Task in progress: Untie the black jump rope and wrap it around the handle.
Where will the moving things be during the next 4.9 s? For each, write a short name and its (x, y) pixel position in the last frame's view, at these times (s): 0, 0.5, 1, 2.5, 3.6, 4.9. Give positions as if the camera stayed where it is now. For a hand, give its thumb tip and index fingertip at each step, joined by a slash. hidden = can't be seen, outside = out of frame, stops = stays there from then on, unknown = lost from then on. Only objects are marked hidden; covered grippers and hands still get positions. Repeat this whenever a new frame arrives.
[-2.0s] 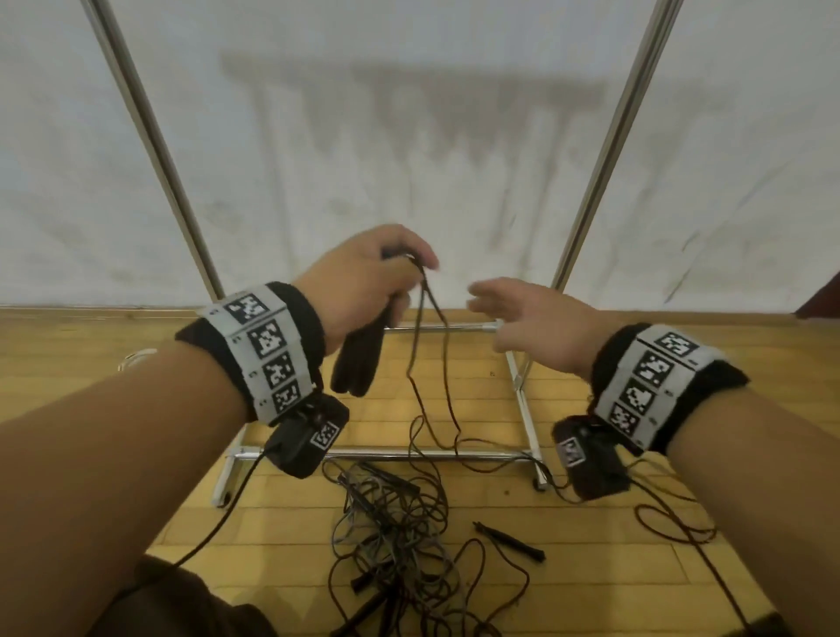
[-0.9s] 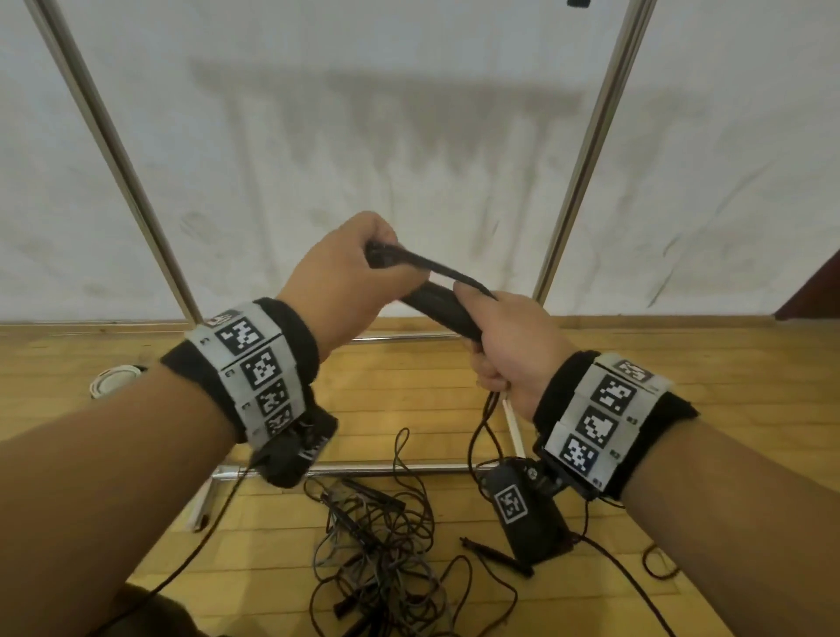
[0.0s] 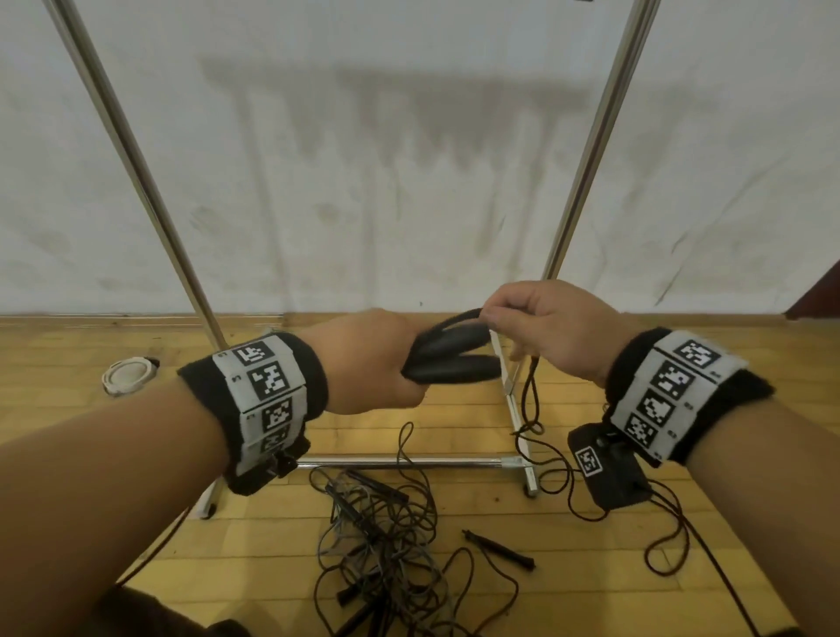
black jump rope: (444, 355) (415, 350) (465, 332) (442, 379) (459, 424) (473, 394)
left hand: (424, 382)/(435, 361) (386, 363)/(397, 348) (451, 366)/(458, 349) (411, 373)/(434, 359) (434, 410)/(443, 397) (450, 379)/(466, 336)
right hand: (481, 308)/(478, 328) (454, 342)/(463, 364) (477, 315)/(464, 328) (445, 367)/(462, 383) (449, 383)/(464, 383) (446, 352)/(449, 366)

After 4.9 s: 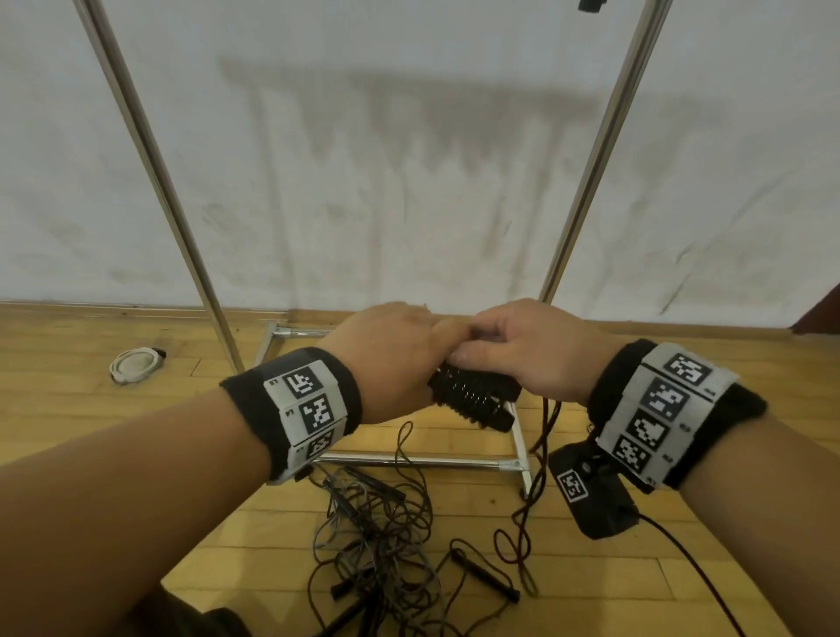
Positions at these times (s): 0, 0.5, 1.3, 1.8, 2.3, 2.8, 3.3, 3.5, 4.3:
black jump rope: (470, 391) (432, 304) (454, 331) (404, 329) (436, 337) (401, 345) (422, 361) (448, 453) (429, 412)
left hand: (449, 377)/(466, 335) (463, 305)/(461, 306) (461, 355)/(457, 354) (402, 354)/(399, 349) (453, 318)/(459, 335) (408, 370)/(411, 364) (450, 351)/(448, 363) (451, 476)/(433, 472) (469, 406)/(467, 412)
right hand: (444, 349)/(447, 363) (457, 277)/(445, 309) (491, 335)/(486, 355) (428, 346)/(442, 367) (448, 356)/(460, 387) (408, 366)/(427, 383) (446, 373)/(453, 394) (436, 389)/(457, 397) (463, 397)/(467, 408)

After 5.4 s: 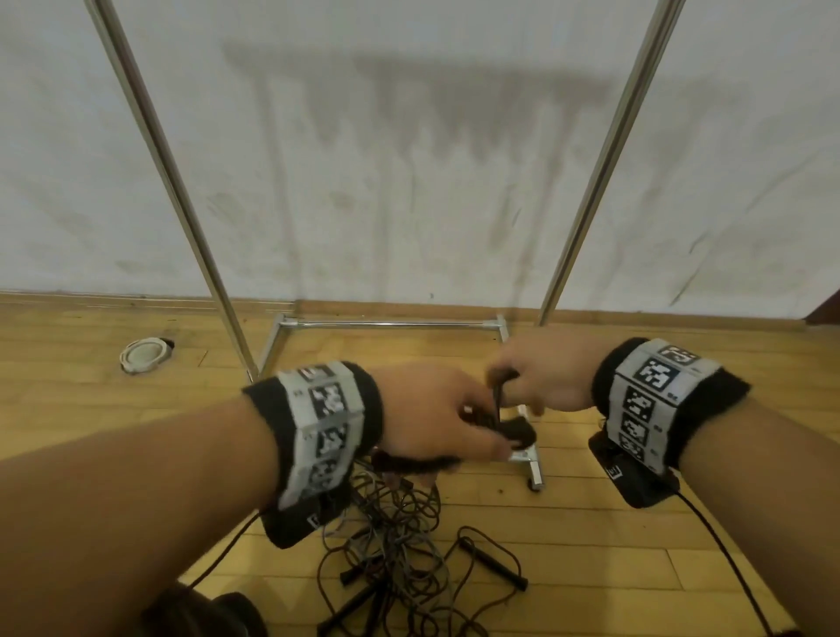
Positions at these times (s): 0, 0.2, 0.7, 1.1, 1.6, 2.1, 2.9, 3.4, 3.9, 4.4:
black jump rope: (479, 427) (463, 390) (430, 378) (431, 384) (425, 384) (424, 383) (408, 349) (418, 354) (422, 351) (419, 340)
left hand: (514, 447)/(501, 443) (493, 409)/(470, 422) (473, 343)/(466, 352) (470, 344)/(466, 348) (458, 339)/(467, 343) (464, 335)/(461, 354) (441, 258)/(459, 329) (449, 263)/(466, 321) (451, 269)/(462, 313) (443, 272)/(455, 309)
right hand: (487, 396)/(488, 402) (470, 365)/(466, 372) (499, 324)/(496, 329) (475, 319)/(472, 317) (470, 340)/(472, 332) (469, 302)/(467, 298) (444, 266)/(433, 262) (462, 289)/(443, 271) (466, 294)/(448, 260) (483, 272)/(460, 271)

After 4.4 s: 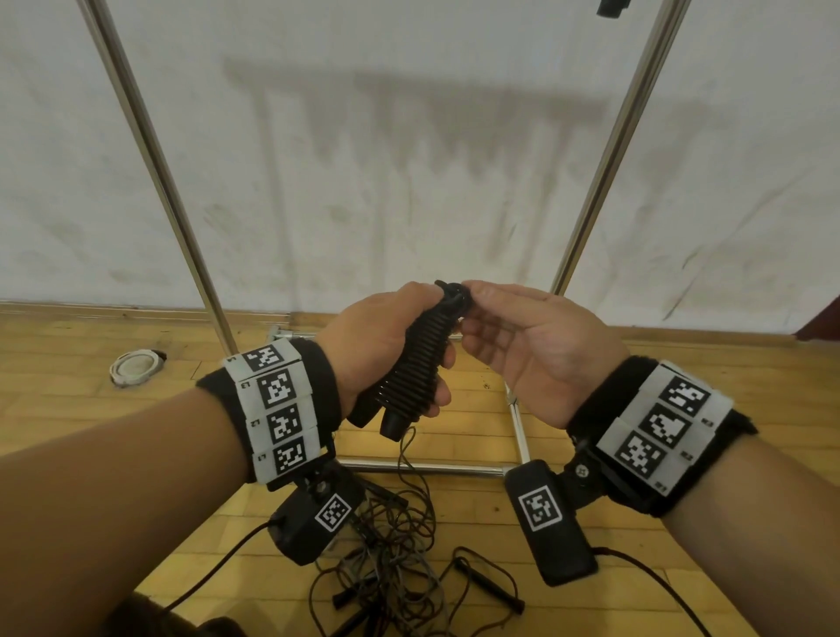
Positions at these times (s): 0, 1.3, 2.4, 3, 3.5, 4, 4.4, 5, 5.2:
black jump rope: (416, 361) (412, 377) (415, 359) (426, 332) (456, 346) (409, 338) (388, 304) (392, 377) (397, 388)
left hand: (440, 294)/(453, 329) (457, 332)/(465, 326) (458, 273)/(470, 291) (479, 344)/(469, 318) (473, 345)/(458, 324) (413, 255)/(426, 271) (375, 225)/(395, 236) (420, 299)/(430, 306) (442, 324)/(448, 327)
right hand: (481, 295)/(458, 292) (477, 307)/(449, 286) (485, 282)/(492, 267) (486, 299)/(496, 277) (475, 303)/(486, 290) (445, 321)/(441, 326) (417, 308)/(386, 358) (456, 279)/(431, 314) (451, 292)/(441, 314)

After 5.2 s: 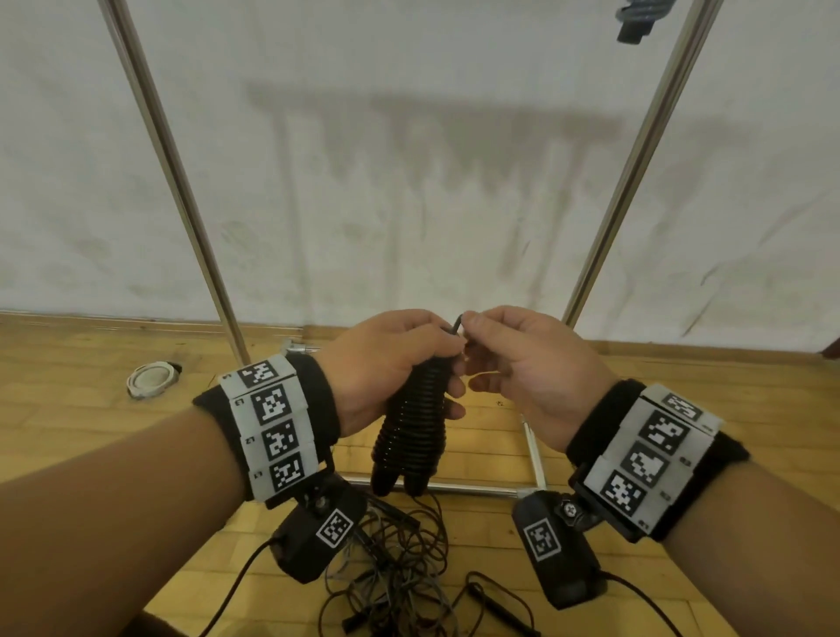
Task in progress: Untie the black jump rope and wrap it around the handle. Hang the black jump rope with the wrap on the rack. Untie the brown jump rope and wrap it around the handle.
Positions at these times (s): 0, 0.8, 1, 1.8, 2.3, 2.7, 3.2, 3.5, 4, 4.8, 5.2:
black jump rope: (415, 414) (438, 401) (421, 421) (470, 421) (416, 302) outside outside outside outside hidden hidden
left hand: (461, 350)/(467, 353) (486, 363)/(477, 372) (469, 344)/(481, 364) (473, 358)/(469, 346) (438, 187)/(438, 204) outside outside outside outside (465, 366)/(460, 376) (399, 568)/(392, 575)
right hand: (470, 317)/(459, 338) (484, 299)/(477, 325) (503, 322)/(474, 320) (469, 325)/(474, 337) (457, 174)/(447, 194) outside outside outside outside (497, 303)/(493, 317) (451, 521)/(454, 526)

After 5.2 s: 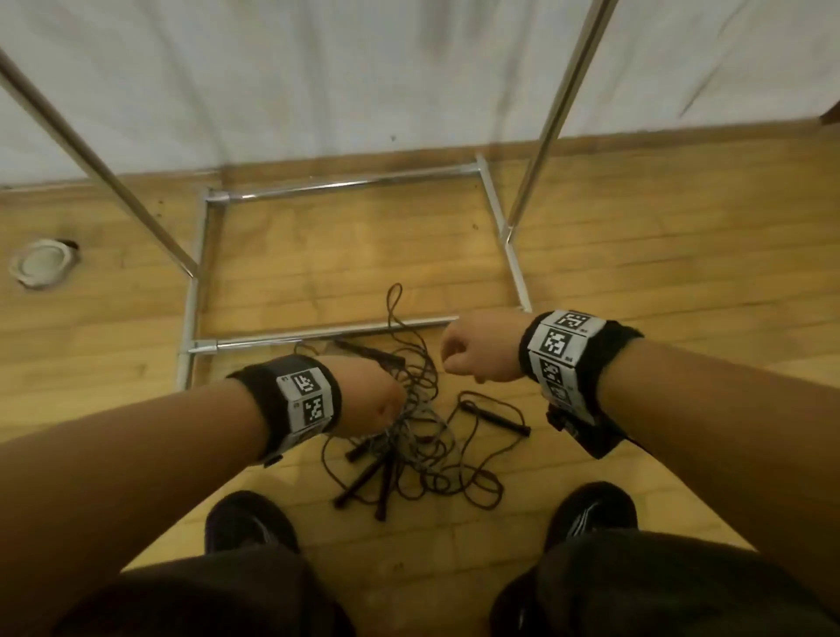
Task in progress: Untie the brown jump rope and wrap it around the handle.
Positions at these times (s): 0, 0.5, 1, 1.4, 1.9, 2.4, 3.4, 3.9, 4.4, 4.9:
brown jump rope: (409, 453) (394, 455) (381, 378) (386, 324) (376, 302) (413, 162) (398, 6) (447, 33) (426, 70) (450, 172)
left hand: (391, 411)/(385, 418) (391, 490)/(391, 474) (402, 363)/(406, 340) (379, 344)/(386, 301) (410, 281)/(405, 291) outside/(575, 17) outside (474, 90)/(452, 122) outside/(231, 33) (414, 73)/(423, 68)
right hand: (441, 359)/(444, 362) (434, 403)/(435, 408) (401, 412)/(401, 408) (442, 309)/(444, 313) (434, 287)/(432, 298) (468, 65)/(451, 103) (553, 160)/(573, 185) (492, 77)/(509, 124) (623, 158)/(648, 203) (480, 112)/(489, 158)

